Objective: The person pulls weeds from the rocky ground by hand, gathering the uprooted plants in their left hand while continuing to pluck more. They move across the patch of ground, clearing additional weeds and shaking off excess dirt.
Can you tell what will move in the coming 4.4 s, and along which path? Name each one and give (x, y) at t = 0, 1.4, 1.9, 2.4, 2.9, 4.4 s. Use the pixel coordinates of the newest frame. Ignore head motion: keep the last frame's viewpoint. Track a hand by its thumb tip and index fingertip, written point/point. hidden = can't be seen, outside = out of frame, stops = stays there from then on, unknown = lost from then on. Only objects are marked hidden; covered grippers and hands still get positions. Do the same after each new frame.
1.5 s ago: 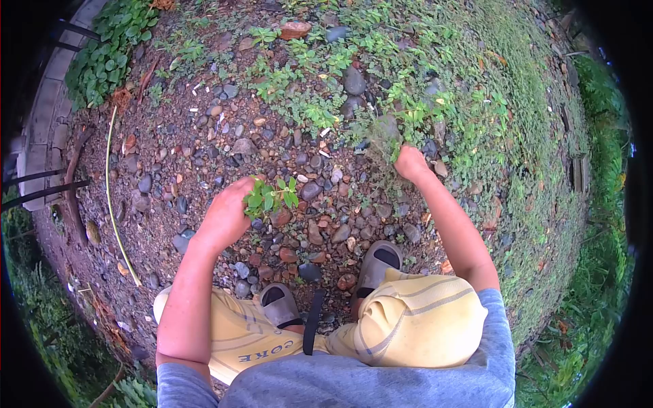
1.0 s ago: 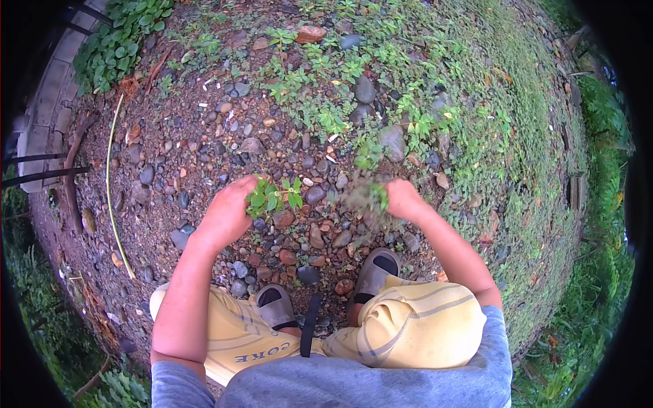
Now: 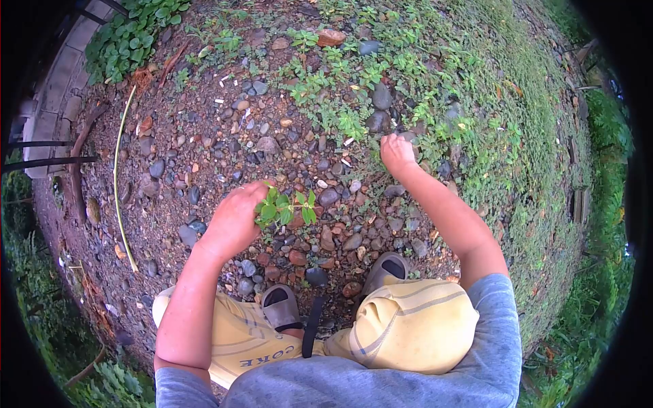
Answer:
broad-leaved green weed sprig: (284, 208) (289, 201) (286, 200) (288, 198) (285, 198) (294, 196)
wispy weed clump with dirty roots: hidden (353, 198) (351, 187) (377, 173) (376, 155) (383, 140)
left hand: (260, 213)/(270, 192) (264, 205)/(275, 183) (262, 204)/(274, 181) (267, 203)/(278, 182) (265, 204)/(279, 185) (274, 202)/(287, 183)
right hand: (389, 147)/(390, 144) (367, 183)/(366, 181) (370, 177)/(367, 174) (394, 151)/(393, 146) (392, 154)/(390, 151) (401, 126)/(399, 122)

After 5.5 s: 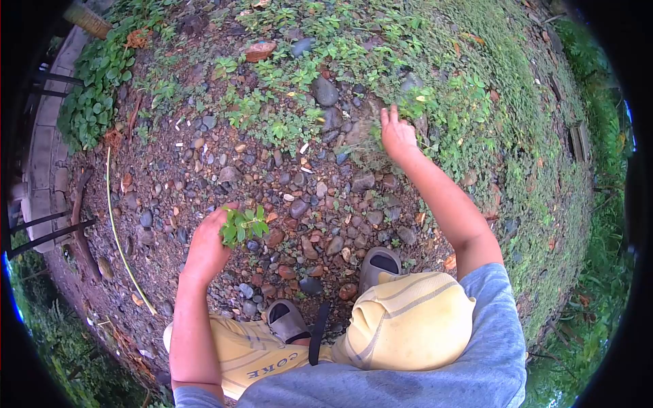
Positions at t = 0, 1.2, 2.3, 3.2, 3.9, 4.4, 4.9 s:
broad-leaved green weed sprig: (245, 225) (246, 230) (240, 226) (250, 227) (247, 224) (243, 219) (244, 192)
wispy weed clump with dirty roots: (369, 147) (363, 207) (370, 179) hidden (388, 191) (379, 165) (371, 141)
left hand: (229, 234)/(235, 213) (229, 237)/(235, 213) (225, 232)/(232, 212) (232, 234)/(240, 212) (231, 231)/(242, 209) (227, 233)/(231, 222) (255, 213)/(254, 211)
right hand: (390, 129)/(386, 109) (390, 211)/(389, 209) (392, 184)/(389, 179) (406, 144)/(403, 141) (407, 176)/(405, 168) (420, 157)/(414, 146) (389, 146)/(384, 134)

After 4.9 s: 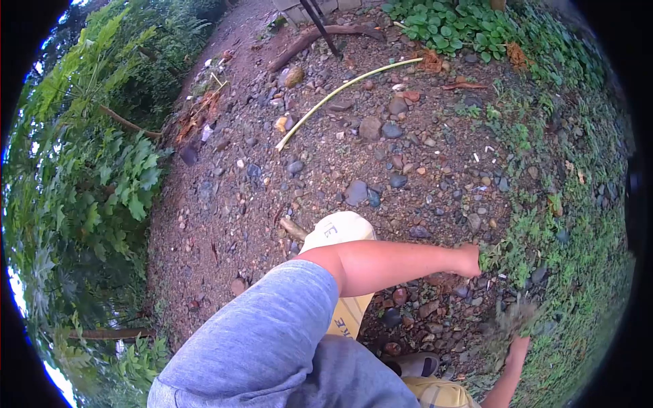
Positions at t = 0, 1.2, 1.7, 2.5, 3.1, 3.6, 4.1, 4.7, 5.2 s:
wispy weed clump with dirty roots: (513, 320) (533, 292) hidden hidden hidden hidden hidden hidden hidden
bunch of long-stemmed weeds: hidden hidden hidden (517, 264) (536, 291) (530, 270) (521, 266) (520, 268) (539, 272)
left hand: (475, 274)/(471, 269) (462, 327)/(470, 314) (465, 287)/(469, 278) (481, 261)/(488, 246) (508, 267)/(528, 245) (511, 267)/(518, 261) (508, 271)/(519, 259) (507, 271)/(514, 263) (508, 265)/(510, 262)
right hand: (513, 335)/(519, 327) (520, 245)/(529, 238) (435, 159)/(427, 111) (509, 282)/(519, 271) (525, 298)/(526, 296) (522, 282)/(533, 275) (523, 275)/(520, 271) (521, 278)/(520, 273) (532, 279)/(535, 276)

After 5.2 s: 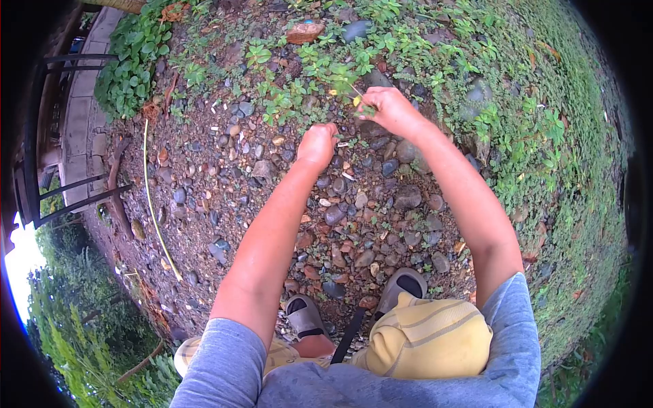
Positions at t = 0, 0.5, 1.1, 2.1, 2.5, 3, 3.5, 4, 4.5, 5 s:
bunch of long-stemmed weeds: (359, 103) (334, 144) (343, 92) (359, 81) (299, 126) (335, 94) (288, 97) (300, 88) (301, 97) (308, 166)
left hand: (336, 141)/(334, 135) (332, 147)/(326, 143) (317, 137)/(302, 112) (301, 124)/(293, 122) (267, 159)/(258, 156) (303, 122)/(293, 107) (292, 118)/(280, 115) (283, 138)/(276, 141) (276, 146)/(270, 146) (326, 170)/(318, 164)
right hand: (363, 118)/(363, 110) (356, 145)/(349, 142) (346, 105)/(350, 88) (345, 93)/(349, 85) (320, 144)/(316, 131) (328, 115)/(330, 108) (302, 113)/(297, 85) (287, 107)/(285, 99) (309, 131)/(312, 120) (333, 195)/(329, 174)

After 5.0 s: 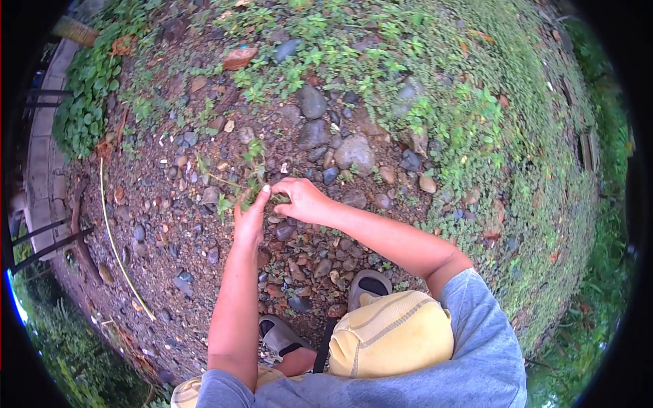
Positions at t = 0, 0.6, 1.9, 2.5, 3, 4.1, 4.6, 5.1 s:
bunch of long-stemmed weeds: (250, 186) (247, 194) (251, 198) (254, 196) (246, 200) (249, 200) (247, 203) (255, 201)
left hand: (268, 187)/(260, 182) (273, 196)/(246, 198) (277, 199)/(256, 196) (277, 195)/(256, 195) (267, 201)/(251, 199) (272, 194)/(265, 187) (268, 198)/(265, 193) (275, 199)/(272, 194)
right hand: (277, 209)/(271, 190) (442, 182)/(460, 170) (458, 157)/(458, 156) (510, 164)/(509, 165) (492, 175)/(497, 172) (498, 140)/(498, 141) (449, 126)/(454, 118) (457, 123)/(464, 123)

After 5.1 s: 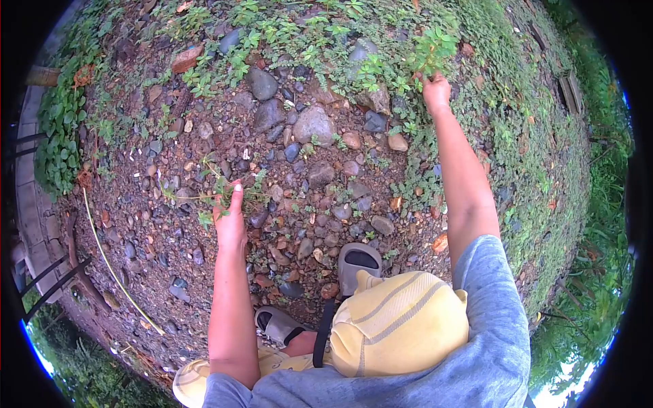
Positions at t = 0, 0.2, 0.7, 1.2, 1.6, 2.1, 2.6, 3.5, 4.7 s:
bunch of long-stemmed weeds: (219, 192) (217, 191) (226, 192) (222, 197) (225, 191) (236, 200) (225, 204) (221, 252) (211, 247)
bushy green weed: (433, 53) (448, 54) (410, 57) (426, 76) (419, 59) hidden hidden hidden hidden
left hand: (237, 186)/(235, 182) (236, 186)/(231, 181) (243, 185)/(240, 180) (242, 188)/(240, 184) (242, 180)/(242, 176) (270, 200)/(258, 190) (254, 205)/(242, 197) (254, 254)/(243, 245) (240, 248)/(233, 241)
right hand: (418, 74)/(426, 74) (444, 63)/(448, 60) (391, 97)/(407, 88) (406, 93)/(414, 96) (402, 78)/(404, 77) (282, 214)/(275, 198) (342, 146)/(344, 139) (411, 141)/(423, 118) (416, 112)/(418, 100)

